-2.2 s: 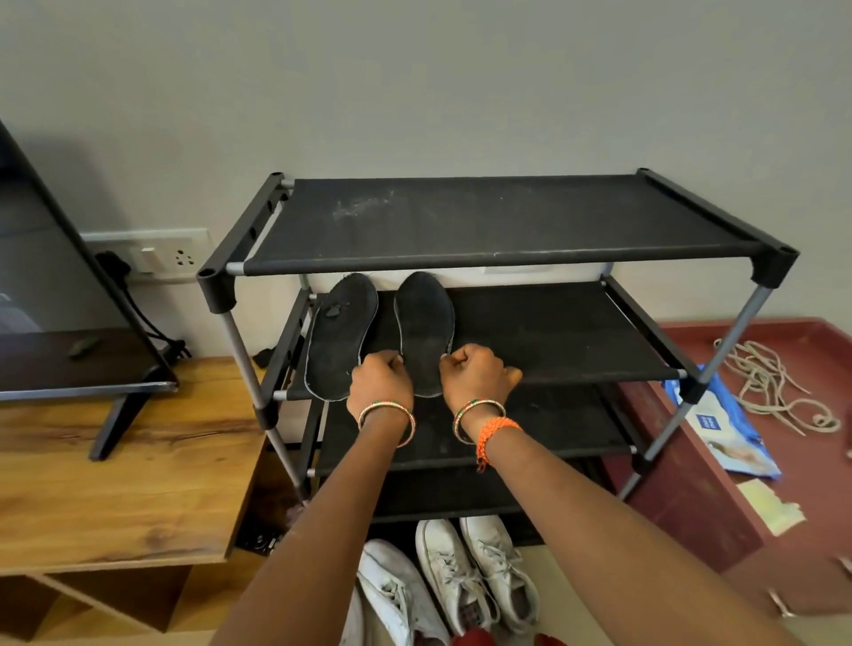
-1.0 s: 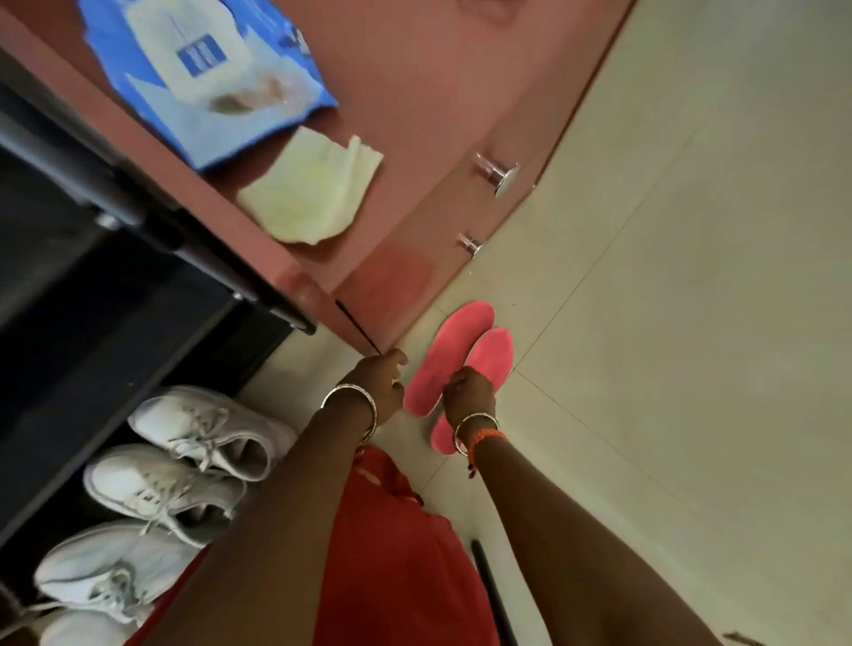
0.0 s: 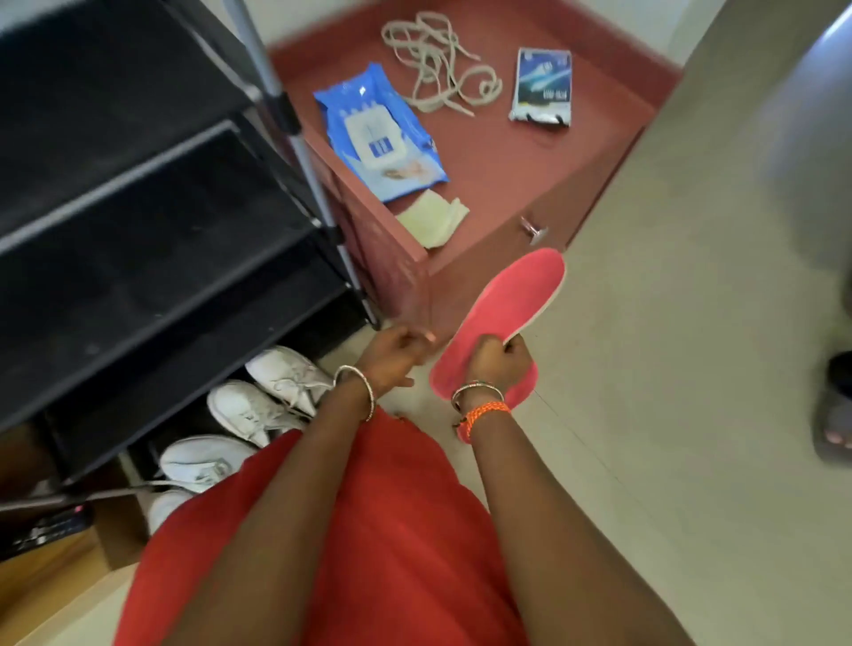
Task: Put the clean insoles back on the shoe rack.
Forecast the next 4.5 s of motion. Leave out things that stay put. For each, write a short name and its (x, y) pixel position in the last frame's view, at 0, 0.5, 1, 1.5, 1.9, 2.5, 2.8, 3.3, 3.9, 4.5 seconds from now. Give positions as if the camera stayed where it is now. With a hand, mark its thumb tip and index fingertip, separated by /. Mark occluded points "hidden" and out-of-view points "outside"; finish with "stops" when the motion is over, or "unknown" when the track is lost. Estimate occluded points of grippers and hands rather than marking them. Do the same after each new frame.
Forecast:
pink insole: (501, 314) outside outside outside outside stops
pink insole: (523, 385) (523, 385) (523, 385) (523, 385) (523, 385) (523, 385) (498, 398) (512, 378) (390, 208) (78, 95)
left hand: (432, 339)/(436, 337) (140, 392)/(111, 392) outside outside (156, 282)/(153, 281) (464, 343)/(468, 339) (473, 350)/(476, 347) (471, 341)/(471, 341) (338, 324)/(337, 325) (35, 250)/(27, 228)

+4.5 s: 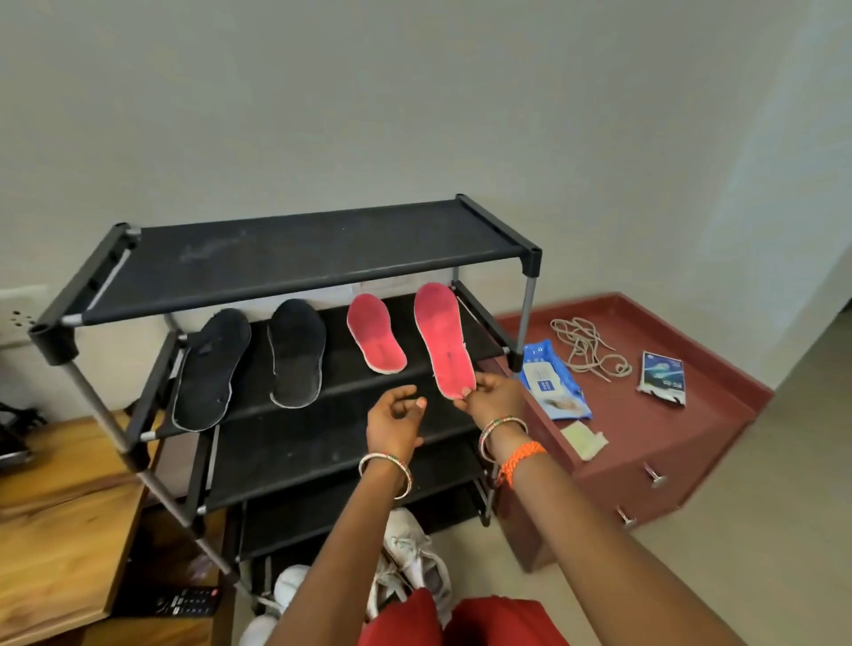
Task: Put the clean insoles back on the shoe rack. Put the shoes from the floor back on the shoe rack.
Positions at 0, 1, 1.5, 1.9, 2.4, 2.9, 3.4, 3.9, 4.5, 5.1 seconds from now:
white sneaker: (258, 631) (258, 631) (258, 631) (258, 631) (258, 631) (258, 631) outside outside (247, 607) (105, 357)
white sneaker: (290, 585) (290, 585) (290, 585) (290, 585) (290, 585) (290, 585) (325, 619) (315, 603) (357, 563) (329, 320)
left hand: (421, 398)/(417, 388) (379, 421)/(354, 372) (394, 407)/(368, 366) (400, 433)/(398, 402) (301, 524)/(311, 503) (289, 638)/(300, 632) outside outside (254, 603)/(265, 547) (38, 276)/(103, 187)
right hand: (464, 394)/(462, 380) (467, 364)/(464, 354) (509, 373)/(497, 357) (497, 384)/(478, 373) (381, 494)/(369, 502) (350, 594)/(343, 599) outside (352, 614)/(317, 594) (328, 557)/(288, 539) (246, 259)/(145, 162)

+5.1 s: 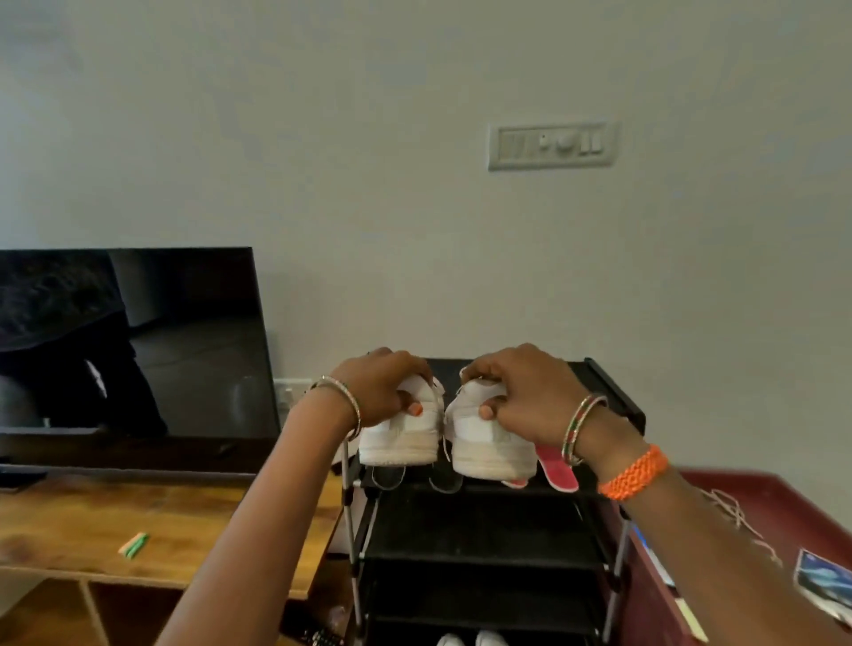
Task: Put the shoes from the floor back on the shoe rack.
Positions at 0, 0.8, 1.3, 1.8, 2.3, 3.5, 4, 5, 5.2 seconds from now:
white sneaker: (399, 426) (390, 365) (390, 372) stops
white sneaker: (490, 430) (436, 373) stops
white sneaker with pink heel stripe: (451, 641) (451, 641) (451, 641) (451, 641) (451, 641) outside outside (558, 398) (549, 368)
white sneaker with pink heel stripe: (491, 639) (491, 639) (491, 639) (491, 639) (491, 639) outside outside (599, 402) (587, 378)
left hand: (417, 398)/(432, 371) (389, 380)/(399, 375) (407, 392)/(382, 344) (402, 408)/(385, 360) (435, 459)/(439, 440) outside (491, 633)/(496, 610) (560, 388)/(583, 361) (547, 349)/(575, 319)
right hand: (477, 405)/(455, 373) (433, 391)/(419, 365) (438, 430)/(429, 377) (428, 436)/(431, 379) (456, 482)/(456, 440) outside outside (628, 425)/(608, 410) (617, 396)/(595, 375)

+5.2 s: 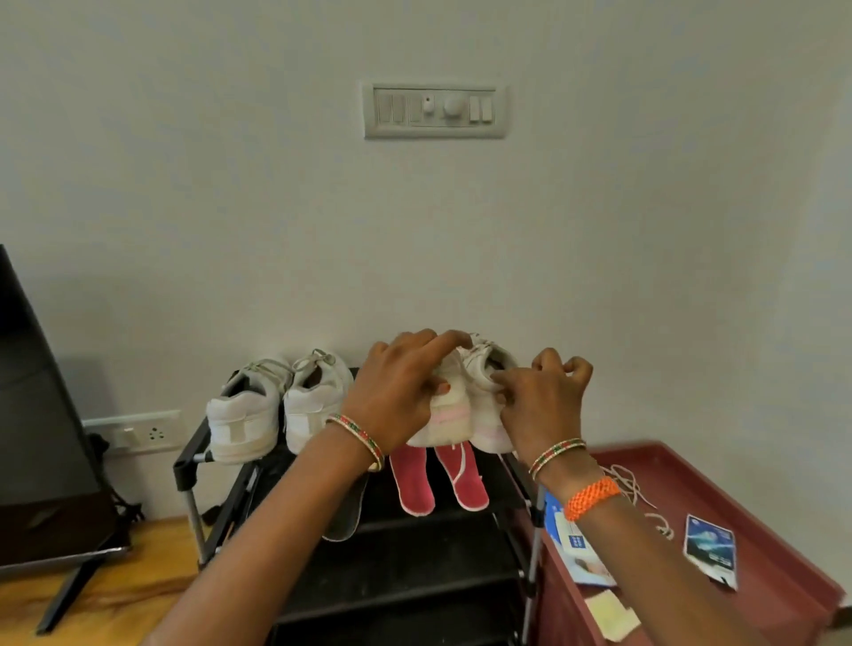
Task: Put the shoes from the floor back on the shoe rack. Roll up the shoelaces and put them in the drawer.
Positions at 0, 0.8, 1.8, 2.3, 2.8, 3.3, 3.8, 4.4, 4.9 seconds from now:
white sneaker with pink heel stripe: (442, 397) (398, 386) stops
white sneaker with pink heel stripe: (490, 393) (456, 384) stops
white shoelace: (616, 489) (616, 489) (616, 489) (616, 489) (616, 489) (617, 480) (655, 503) (689, 369) (744, 389)
left hand: (434, 380)/(466, 340) (415, 436)/(415, 393) (489, 545)/(505, 525) (590, 565)/(608, 562) (601, 528)/(603, 506) (591, 507)/(596, 489) (612, 480)/(605, 451) (674, 393)/(650, 348) (639, 280)/(653, 295)
right hand: (521, 422)/(496, 401) (442, 442)/(459, 397) (531, 547)/(523, 540) (673, 593)/(666, 592) (645, 539)/(642, 525) (635, 490)/(629, 496) (664, 432)/(663, 438) (708, 298)/(699, 293) (751, 277)/(765, 299)

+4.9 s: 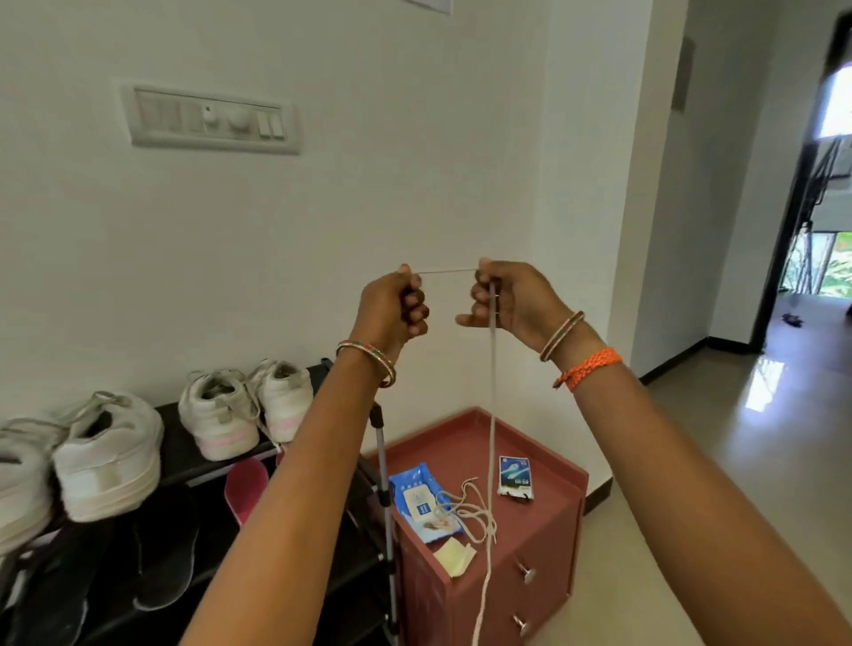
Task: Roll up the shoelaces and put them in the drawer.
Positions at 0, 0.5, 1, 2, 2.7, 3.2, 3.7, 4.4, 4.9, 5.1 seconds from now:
white shoelace: (493, 346) (434, 456) (448, 474) (346, 390) (345, 435) (338, 424) (356, 432) (466, 539) (508, 513) (506, 507)
left hand: (409, 274)/(416, 285) (363, 350)/(378, 354) (330, 352)/(356, 345) (357, 404)/(366, 374) (326, 392)/(376, 412) (301, 397)/(362, 395) (334, 410)/(349, 420) (452, 517)/(463, 524) (443, 507)/(451, 496) (441, 515)/(454, 505)
right hand: (476, 265)/(482, 279) (355, 380)/(374, 410) (379, 366)/(378, 398) (330, 424)/(350, 464) (330, 404)/(342, 441) (341, 484)/(362, 516) (372, 431)/(354, 413) (469, 552)/(472, 547) (512, 512)/(520, 516) (511, 504)/(515, 509)

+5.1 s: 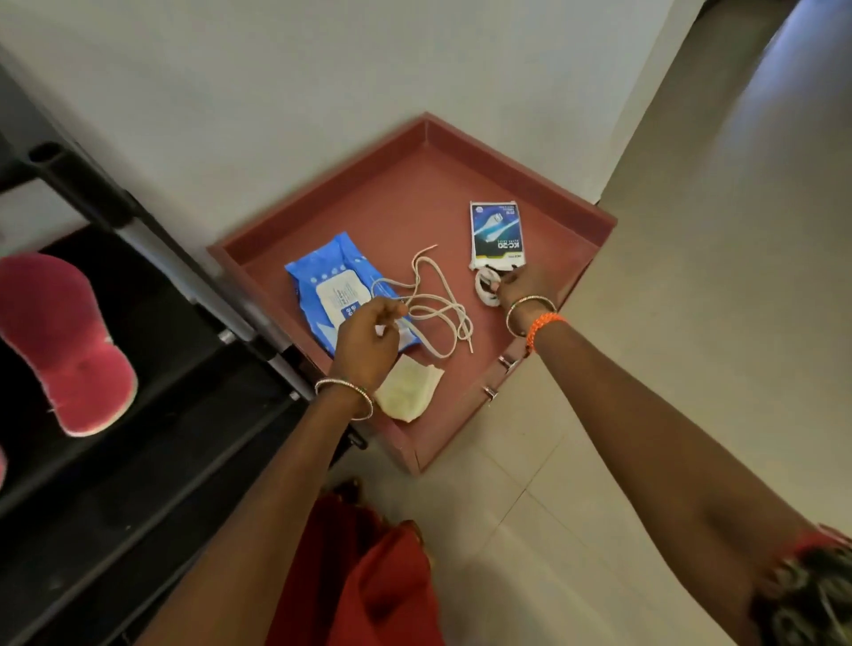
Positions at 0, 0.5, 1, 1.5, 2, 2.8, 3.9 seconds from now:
white shoelace: (437, 306) (426, 305) (374, 152) hidden hidden hidden hidden
left hand: (384, 331)/(405, 315) (378, 319)/(393, 301) (324, 172)/(305, 76) unknown
right hand: (495, 283)/(500, 288) (451, 311)/(449, 308) (371, 53)/(370, 71) unknown

